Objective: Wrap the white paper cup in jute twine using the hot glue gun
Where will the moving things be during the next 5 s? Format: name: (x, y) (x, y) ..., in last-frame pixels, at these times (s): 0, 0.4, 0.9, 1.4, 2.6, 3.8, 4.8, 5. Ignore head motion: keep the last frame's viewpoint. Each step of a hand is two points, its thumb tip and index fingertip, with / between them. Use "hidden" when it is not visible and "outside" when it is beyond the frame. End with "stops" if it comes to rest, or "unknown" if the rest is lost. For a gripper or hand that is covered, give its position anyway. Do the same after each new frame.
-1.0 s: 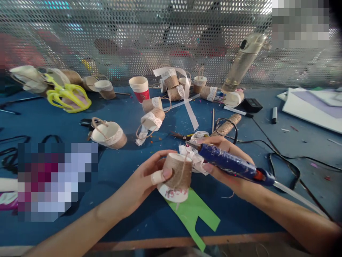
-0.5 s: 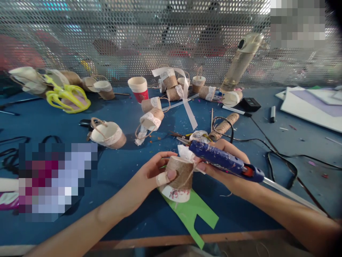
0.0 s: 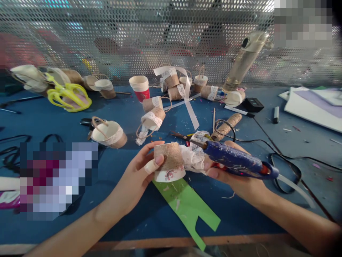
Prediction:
twine-wrapped white paper cup: (169, 162) (170, 162) (173, 166) (176, 169) (184, 179) (170, 170) (167, 166) (166, 168)
blue hot glue gun: (238, 160) (232, 155) (229, 152) (227, 150) (224, 153) (222, 154) (215, 164) (220, 164)
left hand: (162, 156)/(163, 145) (160, 157)/(162, 144) (163, 163)/(163, 152) (168, 173)/(167, 161) (177, 202)/(174, 172) (159, 158)/(171, 149) (157, 156)/(172, 151) (155, 157)/(173, 152)
right hand: (206, 174)/(216, 166) (205, 167)/(210, 166) (204, 164)/(209, 165) (204, 162)/(208, 164) (201, 164)/(206, 166) (198, 166)/(200, 161) (193, 174)/(196, 162) (197, 169)/(200, 163)

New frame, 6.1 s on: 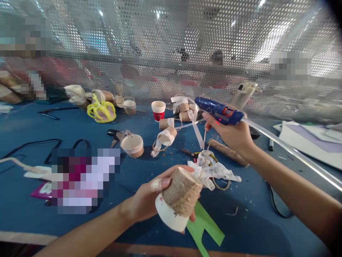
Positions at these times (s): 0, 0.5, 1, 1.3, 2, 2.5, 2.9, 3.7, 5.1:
twine-wrapped white paper cup: (178, 198) (181, 198) (177, 171) (179, 170) stops
blue hot glue gun: (219, 111) (248, 103) (235, 172) (227, 190) (225, 196) (224, 196) (225, 199) (225, 201) (227, 197)
roll of jute twine: (229, 152) (220, 131) stops
left hand: (170, 181)/(194, 174) (171, 180)/(193, 171) (169, 161)/(178, 154) (175, 161)/(179, 156) (177, 162)/(175, 155) (176, 163)/(175, 155) (177, 164)/(175, 155) (174, 163)/(174, 151) (171, 160)/(178, 157)
right hand: (204, 116)/(210, 121) (218, 112)/(218, 119) (217, 172)/(225, 177) (215, 190)/(225, 193) (214, 194)/(227, 195) (215, 194)/(227, 194) (216, 200)/(227, 197) (217, 199)/(228, 197) (218, 193)/(231, 194)

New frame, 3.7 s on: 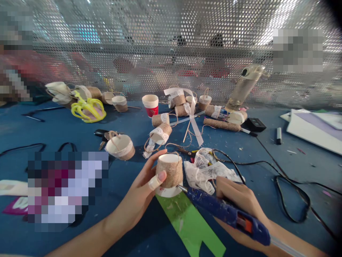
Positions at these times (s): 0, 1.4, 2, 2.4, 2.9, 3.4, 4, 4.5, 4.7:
twine-wrapped white paper cup: (169, 174) (169, 174) (173, 173) (171, 172) (170, 173) (172, 176) (183, 198) (181, 191) (180, 187)
blue hot glue gun: (226, 212) (228, 208) (225, 216) (224, 213) (227, 205) (240, 185) (229, 205) (229, 215) (230, 209)
left hand: (164, 169)/(166, 153) (160, 167)/(169, 161) (166, 172)/(172, 160) (164, 169)/(170, 159) (162, 165)/(172, 162) (165, 168)/(176, 164) (181, 186)/(186, 173) (178, 181)/(182, 170) (176, 177)/(178, 166)
right hand: (216, 208)/(229, 207) (217, 201)/(233, 204) (219, 213)/(230, 212) (222, 213)/(229, 210) (218, 203)/(234, 205) (218, 187)/(226, 190) (207, 200)/(215, 202) (214, 200)/(219, 210) (210, 202)/(220, 207)

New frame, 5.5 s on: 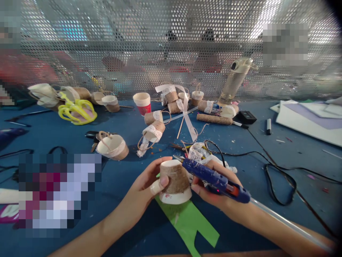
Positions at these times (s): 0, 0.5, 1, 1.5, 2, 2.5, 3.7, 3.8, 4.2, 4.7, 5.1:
twine-wrapped white paper cup: (174, 182) (175, 181) (173, 182) (175, 181) (176, 183) (160, 176) (160, 174) (161, 175) (160, 176) (162, 175) (162, 173)
blue hot glue gun: (214, 179) (214, 178) (211, 179) (210, 178) (209, 182) (220, 170) (223, 189) (223, 190) (221, 191) (222, 197) (221, 198)
left hand: (167, 175)/(169, 161) (166, 174)/(168, 158) (170, 178)/(169, 162) (169, 179)/(170, 161) (172, 178)/(177, 162) (154, 162)/(170, 162) (148, 162)/(154, 145) (147, 162)/(154, 145) (146, 165)/(154, 145) (152, 164)/(158, 148) (153, 165)/(157, 149)
right hand: (195, 189)/(199, 185) (194, 186)/(200, 183) (192, 189)/(198, 184) (194, 187)/(200, 183) (192, 193)/(201, 185) (200, 177)/(205, 173) (206, 189)/(220, 193) (206, 192)/(220, 193) (210, 191)/(221, 192) (208, 195)/(221, 195) (210, 195)/(221, 195)

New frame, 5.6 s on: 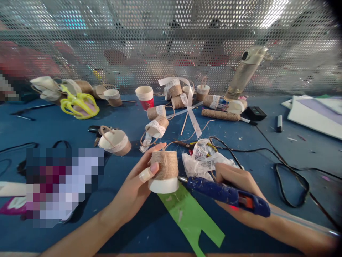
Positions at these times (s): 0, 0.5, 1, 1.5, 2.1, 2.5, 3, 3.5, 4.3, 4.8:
twine-wrapped white paper cup: (164, 171) (164, 172) (169, 173) (165, 172) (163, 170) (179, 213) (179, 198) (172, 171) (178, 180) (181, 186)
blue hot glue gun: (226, 195) (226, 193) (231, 200) (229, 194) (227, 189) (233, 179) (235, 183) (246, 183) (233, 164) (230, 165)
left hand: (157, 160)/(163, 146) (151, 160)/(160, 145) (159, 160)/(166, 148) (150, 160)/(161, 148) (151, 158)/(160, 147) (175, 191)/(187, 171) (176, 182)/(183, 171) (164, 164)/(165, 155) (167, 174)/(166, 163) (166, 187)/(163, 170)
right hand: (216, 192)/(230, 195) (215, 191)/(230, 192) (216, 196)/(232, 197) (217, 191)/(233, 193) (217, 188)/(232, 190) (210, 180)/(218, 180) (208, 192)/(216, 186) (213, 184)/(227, 185) (209, 173)/(213, 176) (206, 177)/(210, 180)

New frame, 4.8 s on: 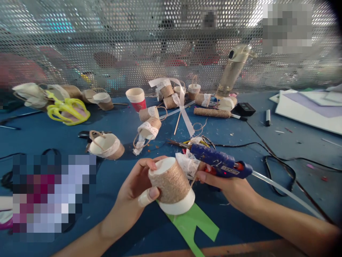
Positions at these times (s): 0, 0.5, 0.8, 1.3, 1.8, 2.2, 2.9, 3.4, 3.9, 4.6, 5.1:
twine-wrapped white paper cup: (172, 186) (175, 192) (177, 193) (176, 190) (159, 176) (156, 179) (174, 213) (159, 178) (157, 173) stops
blue hot glue gun: (219, 161) (216, 164) (215, 166) (213, 165) (212, 176) (220, 162) (219, 150) (230, 174) (219, 197) stops
left hand: (157, 188)/(154, 171) (159, 198)/(157, 178) (163, 206)/(157, 184) (161, 196)/(161, 169) (153, 168)/(162, 151) (145, 169)/(164, 153) (169, 189)/(188, 183) (150, 163)/(167, 156) (146, 161)/(159, 152) (149, 163)/(157, 152) (152, 166)/(153, 151)
right hand: (197, 174)/(202, 177) (195, 178)/(200, 178) (193, 180)/(199, 179) (193, 178)/(199, 182) (192, 192)/(196, 181) (203, 164)/(205, 163) (198, 156)/(198, 150) (205, 175)/(217, 178) (208, 192)/(217, 192) (207, 189)/(221, 192) (210, 195)/(219, 192)

